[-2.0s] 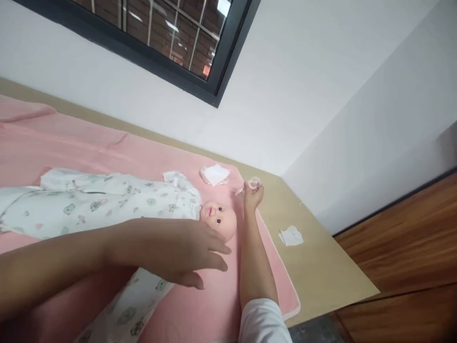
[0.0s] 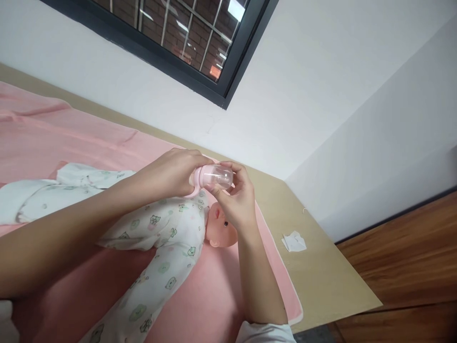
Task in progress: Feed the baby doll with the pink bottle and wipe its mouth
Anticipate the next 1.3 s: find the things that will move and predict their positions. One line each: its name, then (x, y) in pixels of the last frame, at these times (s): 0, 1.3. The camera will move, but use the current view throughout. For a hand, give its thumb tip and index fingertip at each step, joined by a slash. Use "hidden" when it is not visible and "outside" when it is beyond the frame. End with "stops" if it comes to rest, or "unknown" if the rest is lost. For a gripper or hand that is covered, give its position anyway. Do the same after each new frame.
pink baby bottle: (201, 177) (160, 140)
clear bottle cap: (223, 176) (243, 198)
left hand: (194, 181)/(210, 176) (165, 151)/(162, 131)
right hand: (205, 184)/(220, 164) (239, 196)/(249, 190)

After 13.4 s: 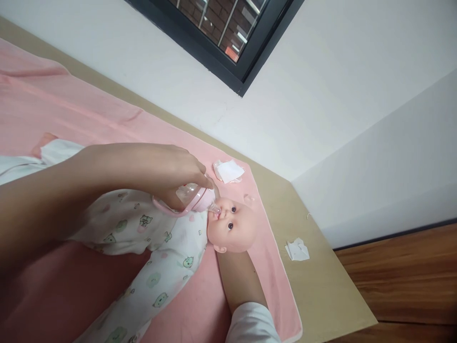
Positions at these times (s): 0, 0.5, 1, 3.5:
pink baby bottle: hidden hidden (181, 138) (150, 138)
baby doll in white pajamas: (139, 217) (138, 217) (139, 205) hidden
right hand: (219, 233)/(211, 228) (229, 253)/(231, 250) (227, 249)/(220, 243) unknown

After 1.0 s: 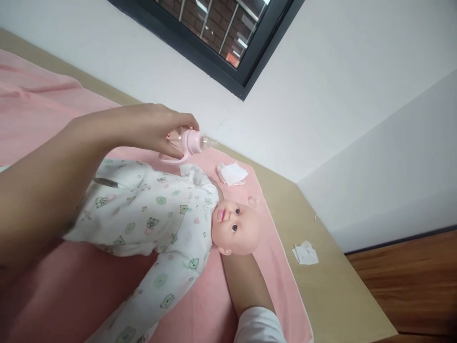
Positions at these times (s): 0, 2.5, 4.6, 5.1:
pink baby bottle: (185, 143) (155, 144) (154, 139) (154, 139)
left hand: (175, 150)/(189, 135) (151, 150)/(153, 131) (250, 213)/(233, 210) (253, 215)/(237, 221)

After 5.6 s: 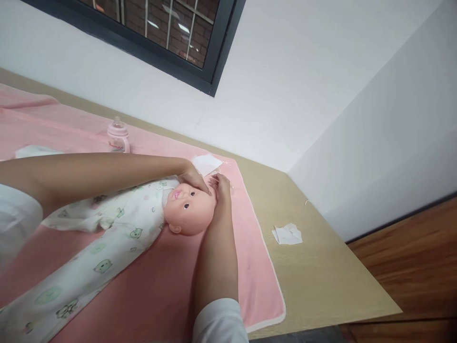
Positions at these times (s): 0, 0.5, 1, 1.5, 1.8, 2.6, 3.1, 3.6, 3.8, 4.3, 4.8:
baby doll in white pajamas: (118, 208) (121, 207) (110, 197) stops
white wipe: (207, 164) (207, 164) (207, 164) (207, 164) (202, 163) (160, 171) (167, 165) (171, 153) (168, 153) (166, 164) (178, 191)
left hand: (211, 198)/(204, 206) (210, 189)/(207, 197) (183, 161)/(187, 163) (166, 144)/(175, 149) (160, 135)/(170, 139) (144, 165)/(173, 153) (146, 166)/(152, 165) (147, 141)/(161, 145) (150, 135)/(173, 137) (158, 156)/(149, 158) (168, 191)/(161, 187)
right hand: (217, 174)/(215, 175) (209, 172)/(207, 171) (207, 171)/(207, 171) (209, 167)/(208, 166) (206, 159)/(206, 160) (149, 155)/(132, 131) (157, 144)/(156, 117) (167, 134)/(179, 107) (160, 139)/(172, 104) (203, 156)/(208, 147) (209, 180)/(209, 178)

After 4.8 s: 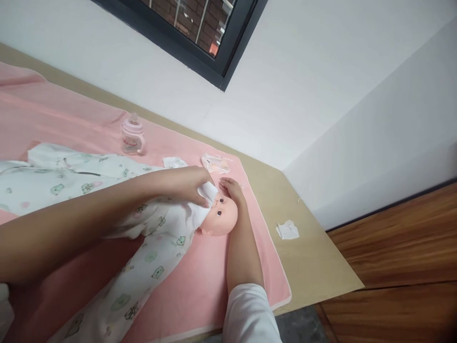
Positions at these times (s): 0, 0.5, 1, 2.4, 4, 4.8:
white wipe: (205, 197) (206, 198) (206, 197) (211, 189) stops
left hand: (204, 201)/(197, 197) (205, 202)/(198, 195) (203, 200)/(197, 194) (201, 189)/(199, 190) (197, 196)/(197, 194) (202, 194)/(199, 191)

